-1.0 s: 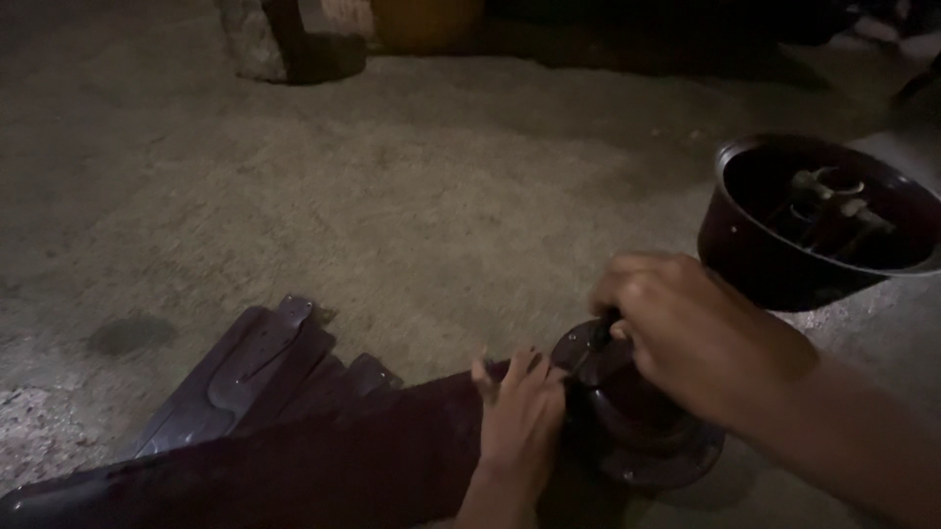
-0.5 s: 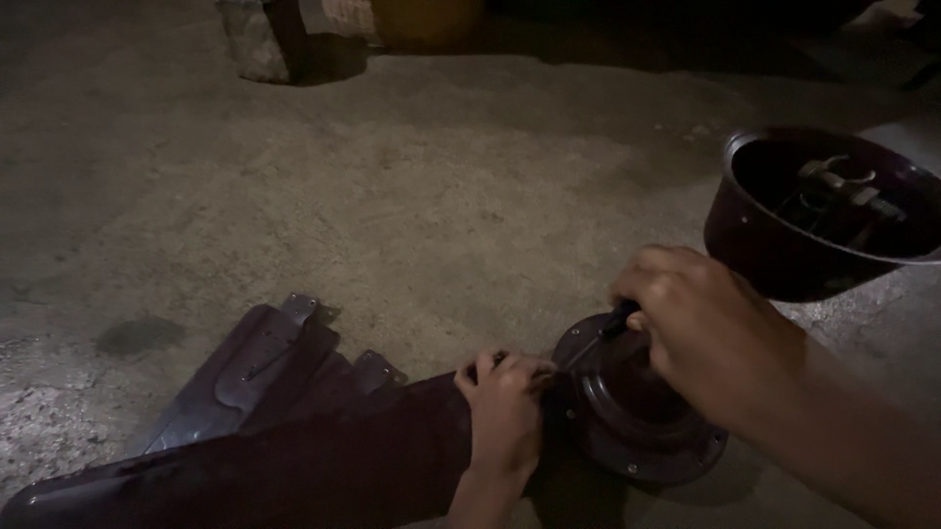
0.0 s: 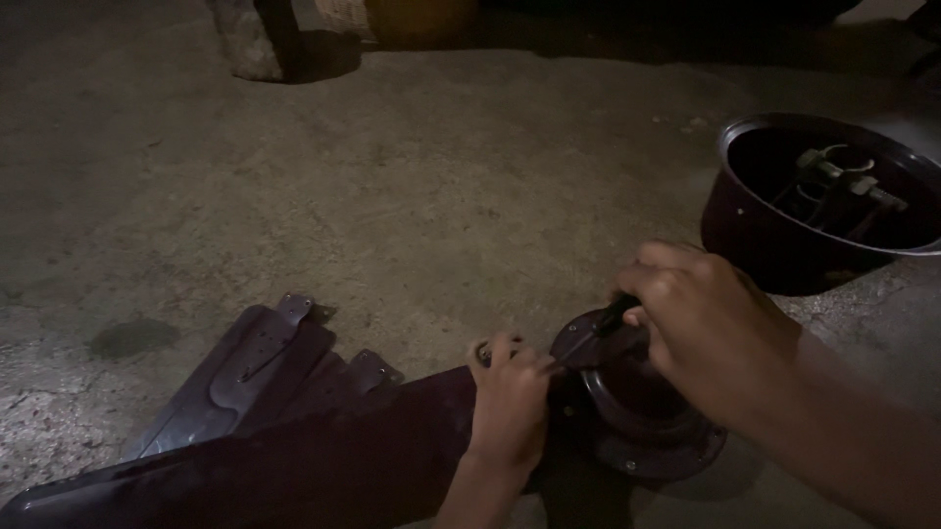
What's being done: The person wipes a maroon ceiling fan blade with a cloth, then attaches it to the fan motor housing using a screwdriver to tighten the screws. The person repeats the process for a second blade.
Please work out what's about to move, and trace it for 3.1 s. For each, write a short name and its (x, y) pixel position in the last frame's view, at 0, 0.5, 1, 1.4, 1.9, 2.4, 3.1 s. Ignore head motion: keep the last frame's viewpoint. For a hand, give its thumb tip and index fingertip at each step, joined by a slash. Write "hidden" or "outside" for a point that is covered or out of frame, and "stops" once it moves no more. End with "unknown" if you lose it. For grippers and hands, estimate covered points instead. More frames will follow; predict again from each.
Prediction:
black-handled screwdriver: (606, 323) (612, 332) (601, 334) (600, 334) (599, 325) (608, 332) (612, 346)
left hand: (534, 387)/(552, 375) (555, 390)/(556, 383) (558, 390)/(558, 382) (562, 393)/(563, 384) (565, 387)/(557, 372) stops
right hand: (638, 321)/(620, 302) (630, 331)/(625, 318) (650, 337)/(613, 314) (647, 350)/(619, 323) (647, 333)/(619, 315) (659, 330)/(631, 314) (644, 342)/(639, 333)

